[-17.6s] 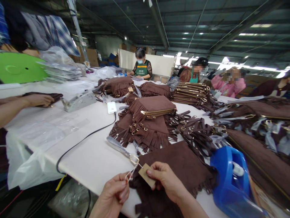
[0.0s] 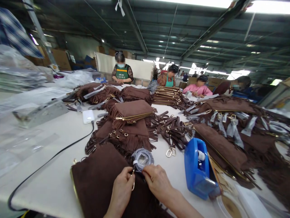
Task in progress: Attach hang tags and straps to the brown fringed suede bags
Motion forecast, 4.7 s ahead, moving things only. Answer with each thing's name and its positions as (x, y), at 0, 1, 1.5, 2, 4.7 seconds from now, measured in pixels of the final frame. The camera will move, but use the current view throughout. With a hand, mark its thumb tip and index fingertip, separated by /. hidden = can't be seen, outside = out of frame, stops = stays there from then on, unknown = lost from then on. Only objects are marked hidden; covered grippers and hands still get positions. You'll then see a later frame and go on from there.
brown fringed suede bag: (104, 182) (104, 182) (104, 182) (103, 188) (140, 162)
thin plastic tag fastener: (139, 172) (136, 175) (134, 176) (122, 177) hidden
left hand: (134, 173)/(135, 171) (131, 170)/(132, 178) (121, 185)/(124, 186) (97, 194)/(93, 188) (129, 152)/(123, 157)
right hand: (145, 172)/(143, 176) (138, 173)/(136, 178) (139, 180)/(136, 177) (128, 176)/(126, 181) (143, 160)/(140, 163)

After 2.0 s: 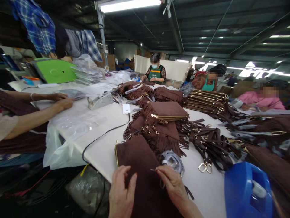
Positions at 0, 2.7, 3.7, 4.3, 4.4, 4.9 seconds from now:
brown fringed suede bag: (140, 173) (182, 164) (163, 178) (161, 177) (161, 177) (162, 180)
coiled strap in plastic wrap with gold clasp: (172, 162) hidden (150, 163) (146, 160) (145, 162) (145, 169)
left hand: (133, 175)/(130, 169) (166, 150)/(159, 153) (148, 155)/(144, 150) (144, 154)/(140, 148) (143, 155)/(140, 148) (137, 171)/(148, 166)
right hand: (159, 172)/(156, 176) (187, 163)/(180, 165) (159, 165)/(157, 172) (153, 163)/(151, 168) (151, 165)/(149, 169) (150, 167)/(146, 170)

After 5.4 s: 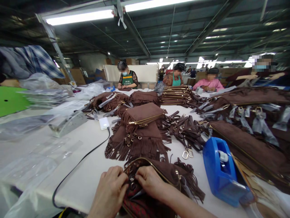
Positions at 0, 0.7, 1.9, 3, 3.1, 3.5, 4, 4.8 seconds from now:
brown fringed suede bag: (149, 188) (149, 192) (150, 193) (150, 193) (151, 193) (153, 195) (153, 198) (153, 195)
coiled strap in plastic wrap with gold clasp: (135, 189) (135, 190) hidden hidden hidden (157, 198) stops
left hand: (125, 183)/(128, 185) (126, 192)/(130, 187) (129, 184)/(133, 190) (135, 184)/(138, 182) (137, 183)/(138, 180) (139, 179)/(140, 182) (138, 178)/(140, 181) (139, 182)/(142, 183)
right hand: (138, 176)/(136, 181) (140, 183)/(138, 187) (143, 189)/(138, 191) (136, 179)/(135, 185) (136, 178)/(135, 184) (139, 179)/(141, 182) (140, 173)/(138, 180) (141, 175)/(141, 180)

